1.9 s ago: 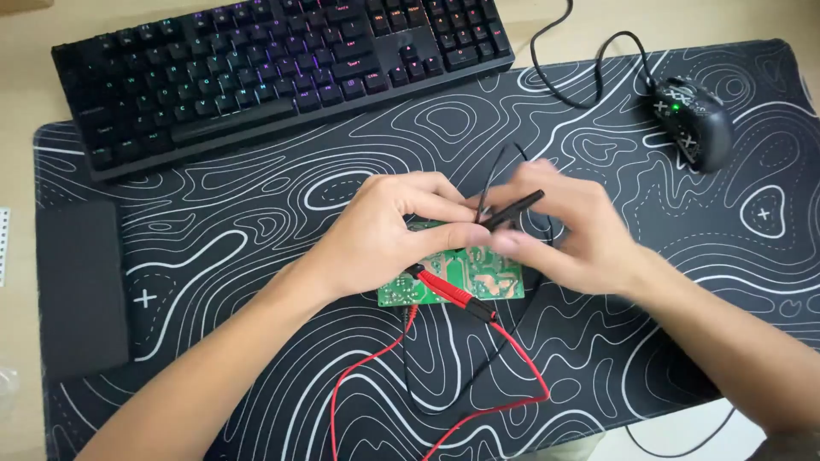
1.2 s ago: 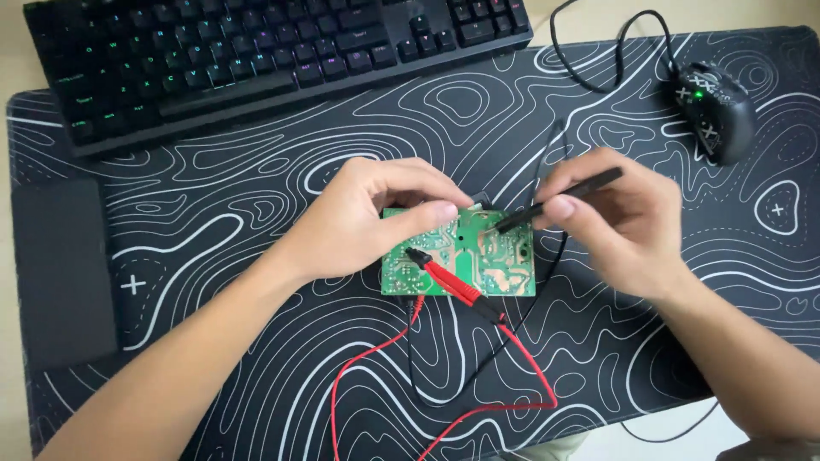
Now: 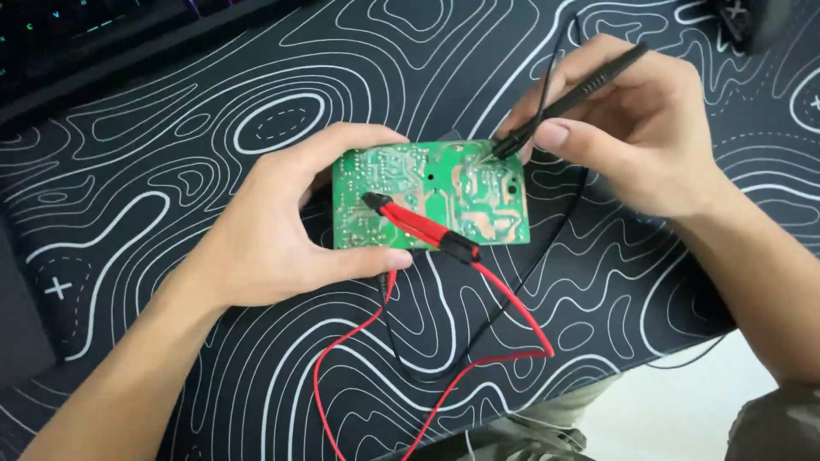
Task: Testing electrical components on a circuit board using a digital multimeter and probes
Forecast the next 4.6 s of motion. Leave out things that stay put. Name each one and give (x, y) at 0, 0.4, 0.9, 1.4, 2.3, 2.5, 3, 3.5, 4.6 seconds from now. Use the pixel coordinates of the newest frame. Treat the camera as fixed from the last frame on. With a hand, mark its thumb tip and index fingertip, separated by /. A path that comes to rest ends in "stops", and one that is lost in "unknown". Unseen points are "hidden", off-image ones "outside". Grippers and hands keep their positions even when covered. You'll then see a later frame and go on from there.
green circuit board: (430, 196) (445, 189) (439, 217) (441, 205) (439, 204) (440, 207) (445, 214) (445, 215) (437, 216)
red multimeter probe: (419, 227) (453, 233) (442, 250) (443, 246) (443, 244) (447, 247) (460, 250) (464, 247) (451, 247)
black multimeter probe: (569, 101) (582, 89) (583, 113) (591, 109) (581, 98) (584, 99) (600, 126) (636, 159) (575, 194)
left hand: (407, 263)/(407, 145) (445, 255)/(426, 139) (434, 282)/(443, 160) (442, 266)/(435, 143) (444, 267)/(429, 151) (444, 270)/(428, 152) (450, 273)/(440, 159) (448, 277)/(433, 154) (450, 237)/(423, 226)
right hand: (537, 132)/(543, 103) (551, 117)/(558, 97) (556, 144)/(556, 121) (563, 137)/(566, 119) (554, 124)/(553, 113) (557, 127)/(554, 112) (566, 151)/(560, 136) (597, 176)/(589, 149) (566, 204)/(556, 183)

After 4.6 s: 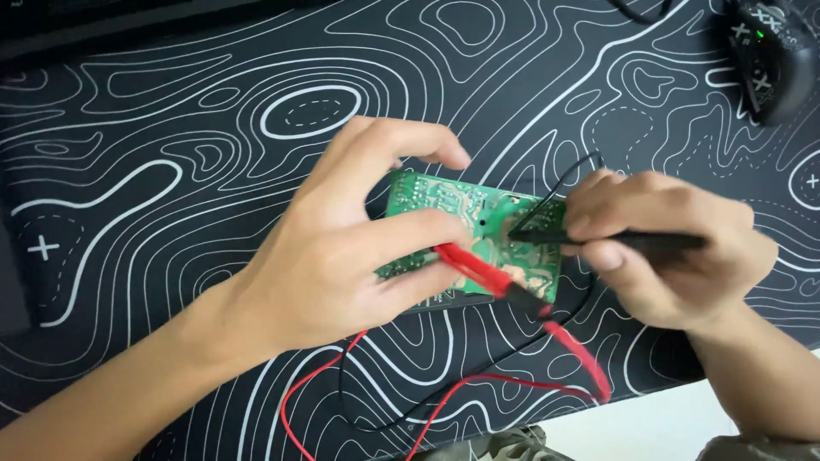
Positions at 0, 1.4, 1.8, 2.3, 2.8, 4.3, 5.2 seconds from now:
red multimeter probe: (482, 273) (321, 244) (323, 243) (355, 270) (329, 252) (286, 242) (325, 281)
black multimeter probe: (605, 238) (621, 182) (620, 176) (635, 161) (665, 153) (547, 157) (547, 157)
left hand: (479, 262)/(458, 248) (423, 237)/(405, 237) (424, 243)/(407, 225) (448, 336)/(454, 171) (401, 223)/(451, 170) (356, 240)/(361, 223) (398, 259)/(392, 264)
right hand: (595, 247)/(587, 224) (622, 197)/(599, 184) (603, 193)/(599, 177) (629, 171)/(613, 156) (649, 153)/(625, 155) (510, 310)/(512, 175) (497, 311)/(506, 182)

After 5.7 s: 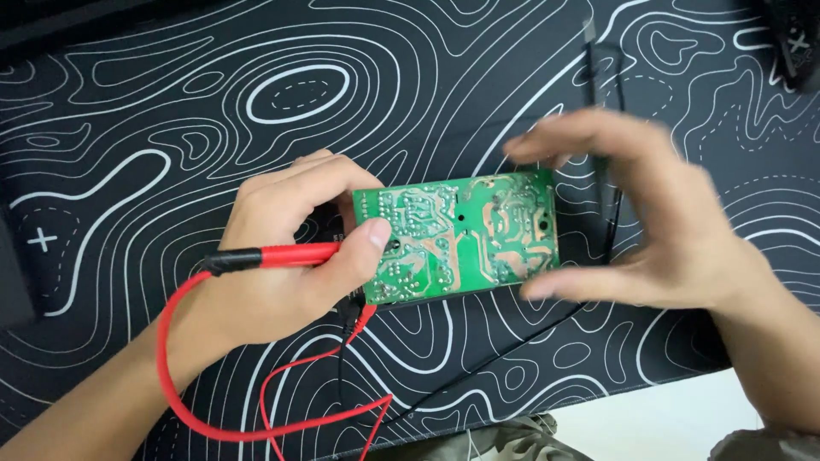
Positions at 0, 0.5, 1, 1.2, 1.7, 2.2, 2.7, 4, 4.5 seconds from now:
green circuit board: (456, 236) (458, 254) (388, 112) (300, 72) (413, 168) (441, 223) (454, 222) (461, 202) (461, 217)
red multimeter probe: (292, 255) (290, 195) (131, 114) (46, 87) (171, 148) (284, 187) (295, 261) (297, 235) (294, 236)
black multimeter probe: (597, 125) (597, 125) (597, 125) (597, 125) (597, 125) (597, 125) (597, 125) (717, 148) (673, 132)
black digital multimeter: (407, 279) (407, 279) (387, 249) (414, 248) (419, 261) (405, 259) stops
left hand: (383, 226)/(383, 220) (369, 191)/(363, 239) (231, 91)/(196, 161) (145, 45)/(132, 44) (273, 126)/(295, 166) (369, 183)/(381, 179) (371, 276)/(333, 201) (386, 227)/(400, 202) (381, 232)/(404, 190)
right hand: (533, 305)/(555, 129) (533, 272)/(520, 141) (476, 293)/(485, 183) (516, 301)/(537, 167) (511, 295)/(505, 148) (541, 323)/(528, 134) (513, 289)/(520, 150) (732, 152)/(673, 141) (620, 158)/(636, 132)

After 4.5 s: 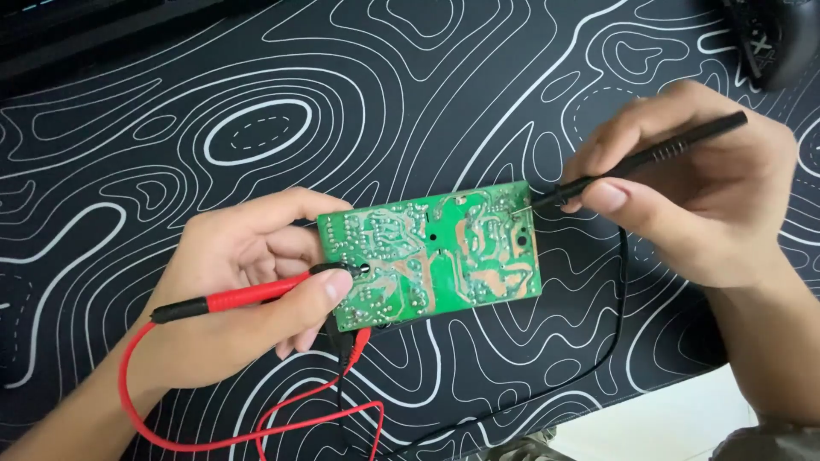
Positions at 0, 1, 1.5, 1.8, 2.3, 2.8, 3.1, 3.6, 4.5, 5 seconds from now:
green circuit board: (430, 256) (417, 257) stops
red multimeter probe: (254, 295) (226, 263) (227, 267) (231, 267) (232, 269) (231, 268) (232, 270) (232, 269) (239, 272) (234, 276)
black multimeter probe: (635, 161) (626, 151) (626, 159) (623, 159) (618, 164) (633, 158) (626, 153) (613, 147) (519, 127) (534, 130)
left hand: (348, 281)/(369, 231) (326, 259)/(348, 214) (331, 261)/(348, 212) (335, 264)/(348, 212) (336, 264)/(350, 215) (334, 263)/(351, 213) (335, 263)/(348, 215) (335, 264)/(351, 216) (335, 266)/(355, 239) (336, 265)/(355, 238)
right hand: (586, 186)/(600, 158) (575, 181)/(568, 169) (572, 189)/(564, 171) (571, 186)/(563, 171) (571, 190)/(560, 176) (587, 186)/(577, 170) (581, 172)/(569, 164) (569, 172)/(556, 157) (479, 165)/(478, 155) (484, 164)/(483, 155)

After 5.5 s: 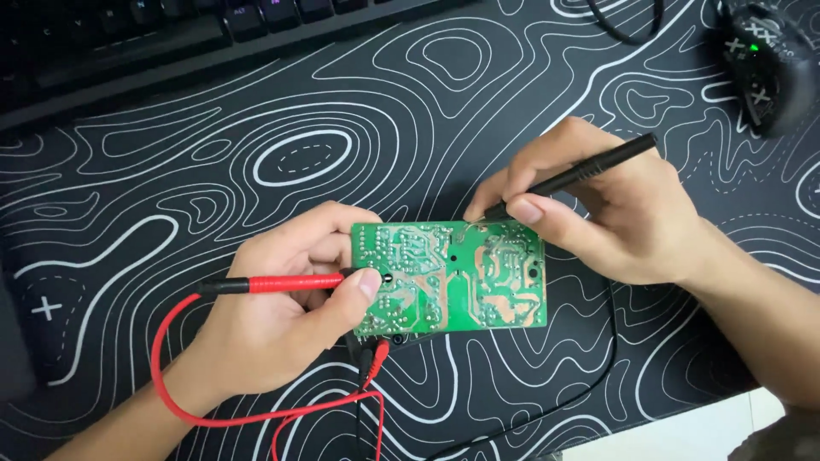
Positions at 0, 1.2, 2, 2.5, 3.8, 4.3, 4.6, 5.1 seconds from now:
black multimeter probe: (568, 178) (591, 184) (536, 215) (542, 237) (538, 276) (534, 285) (529, 293) (507, 306)
right hand: (519, 204)/(514, 195) (535, 207)/(528, 198) (488, 236)/(482, 217) (488, 246)/(487, 223) (483, 262)/(484, 257) (480, 272)/(479, 269) (483, 291)/(474, 272) (475, 317)/(457, 292)

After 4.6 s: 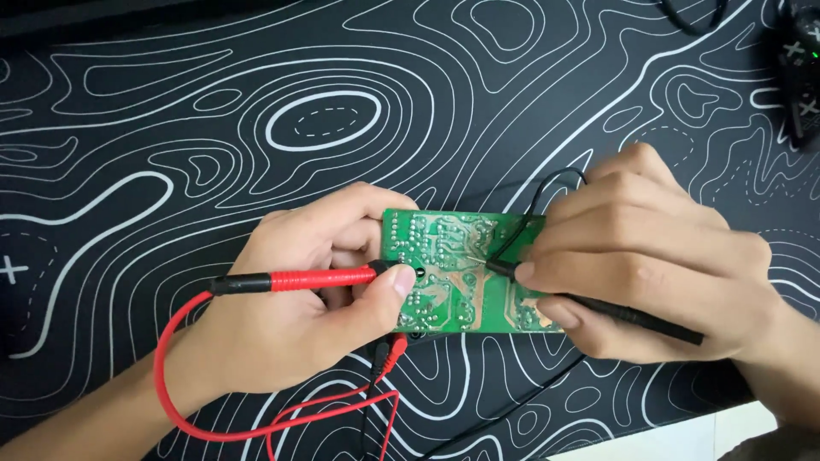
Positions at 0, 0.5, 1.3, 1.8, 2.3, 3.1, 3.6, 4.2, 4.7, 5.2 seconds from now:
black multimeter probe: (592, 302) (561, 313) (541, 324) (573, 327) (609, 315) (610, 317) (609, 299) (613, 287) (625, 291) (621, 290)
right hand: (537, 295)/(525, 271) (522, 321)/(502, 292) (511, 317)/(492, 298) (523, 329)/(509, 305) (560, 306)/(545, 291) (565, 312)/(546, 298) (568, 309)/(546, 278) (576, 301)/(551, 271) (588, 305)/(562, 279) (582, 303)/(557, 276)

